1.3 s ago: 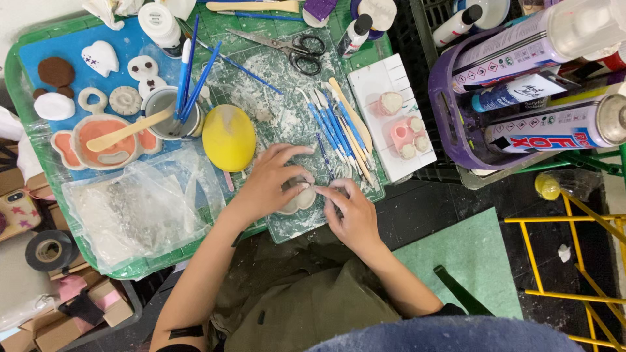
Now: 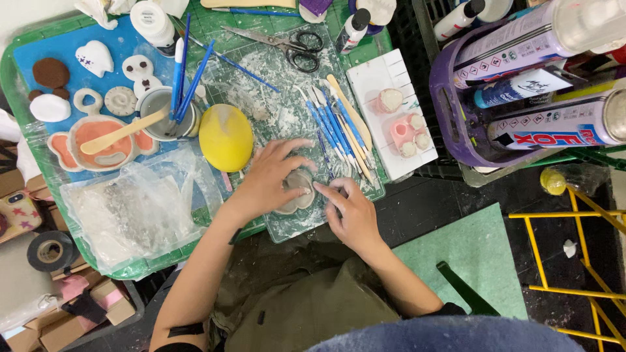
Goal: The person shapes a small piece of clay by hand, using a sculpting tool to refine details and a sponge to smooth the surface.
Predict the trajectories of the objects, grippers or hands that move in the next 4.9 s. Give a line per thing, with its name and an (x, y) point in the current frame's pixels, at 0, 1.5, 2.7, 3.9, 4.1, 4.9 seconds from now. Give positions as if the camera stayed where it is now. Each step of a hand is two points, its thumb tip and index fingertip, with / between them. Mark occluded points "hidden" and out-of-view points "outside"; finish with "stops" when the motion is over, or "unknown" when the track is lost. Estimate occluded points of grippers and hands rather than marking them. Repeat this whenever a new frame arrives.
speckled dark blue paintbrush: (325, 159) (431, 108) (371, 163) (332, 156) (355, 207) (343, 218)
left hand: (304, 197)/(311, 171) (282, 188)/(283, 167) (299, 211)/(285, 193) (296, 215)/(287, 194) (314, 230)/(303, 198) (320, 226)/(302, 196)
right hand: (330, 204)/(317, 185) (401, 122)/(397, 125) (359, 160)/(355, 163) (335, 146)/(331, 151) (338, 186)/(328, 180) (329, 209)/(328, 204)

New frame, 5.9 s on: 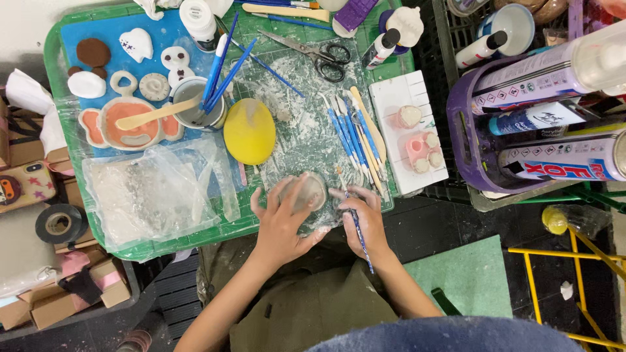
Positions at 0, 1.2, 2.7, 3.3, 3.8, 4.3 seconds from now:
speckled dark blue paintbrush: (356, 222) (345, 215) (353, 220) stops

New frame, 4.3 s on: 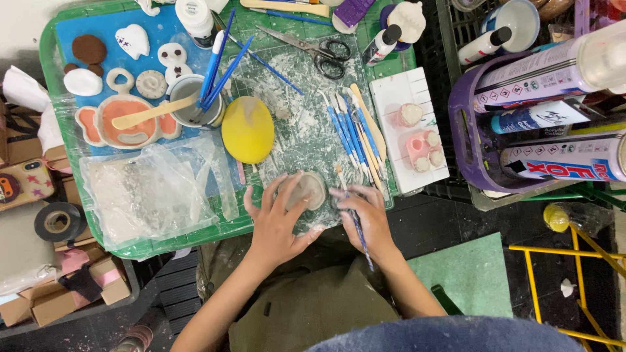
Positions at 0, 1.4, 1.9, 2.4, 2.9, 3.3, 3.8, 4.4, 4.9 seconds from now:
speckled dark blue paintbrush: (355, 218) (361, 222) (357, 224) (350, 219) (352, 223) (343, 217) (339, 216) (350, 217) (351, 220)
right hand: (341, 213)/(343, 206) (349, 207)/(347, 200) (343, 214)/(338, 205) (337, 213)/(335, 202) (338, 219)/(337, 208) (329, 219)/(331, 204) (325, 220)/(328, 202) (334, 214)/(337, 200) (337, 217)/(339, 207)

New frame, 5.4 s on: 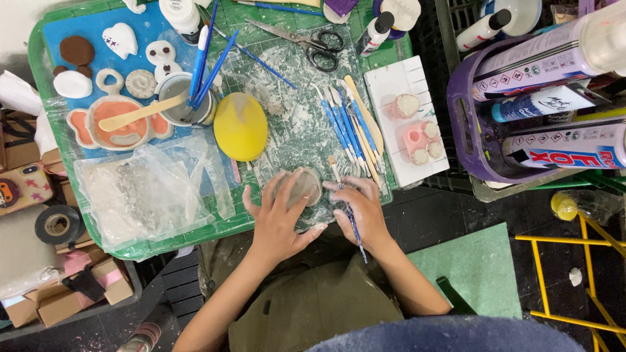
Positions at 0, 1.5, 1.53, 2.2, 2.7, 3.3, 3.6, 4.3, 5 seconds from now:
speckled dark blue paintbrush: (349, 210) (361, 208) (361, 208) (358, 207) (356, 208) (355, 209) (354, 208) (336, 187) (336, 187)
right hand: (334, 210)/(336, 199) (346, 200)/(346, 191) (346, 200)/(346, 191) (343, 201)/(344, 192) (341, 204)/(341, 194) (342, 204)/(339, 195) (341, 202)/(340, 193) (343, 198)/(324, 180) (343, 210)/(325, 192)

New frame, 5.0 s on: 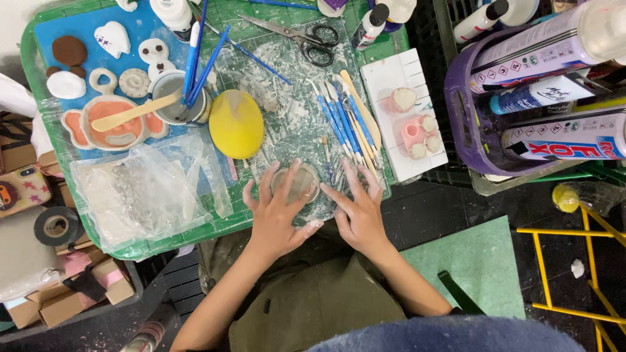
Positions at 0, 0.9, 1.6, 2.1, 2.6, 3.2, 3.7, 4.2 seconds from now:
left hand: (322, 221)/(312, 190) (322, 226)/(310, 192) (323, 223)/(313, 187) (317, 219)/(310, 194) (318, 219)/(308, 190) (302, 212)/(291, 180) (300, 211)/(289, 180) (305, 213)/(294, 182)
right hand: (341, 207)/(323, 189) (340, 201)/(321, 186) (341, 202)/(321, 185) (342, 200)/(322, 186) (341, 199)/(322, 183) (345, 201)/(321, 191) (344, 200)/(320, 189) (352, 192)/(329, 186)

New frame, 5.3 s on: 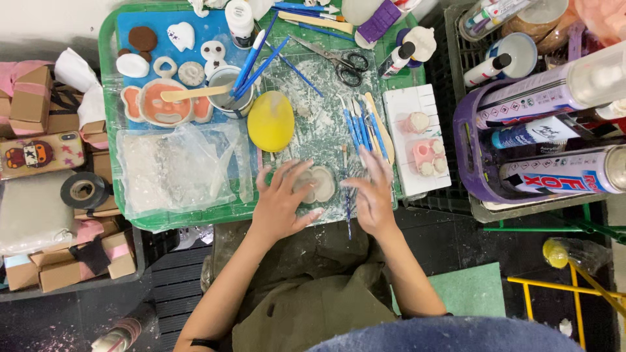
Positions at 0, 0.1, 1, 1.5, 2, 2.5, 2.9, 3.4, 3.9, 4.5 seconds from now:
left hand: (320, 213)/(314, 185) (325, 216)/(318, 188) (329, 218)/(323, 195) (328, 211)/(316, 188) (329, 220)/(321, 199) (322, 221)/(312, 185) (319, 217)/(309, 194) (335, 225)/(321, 192) stops

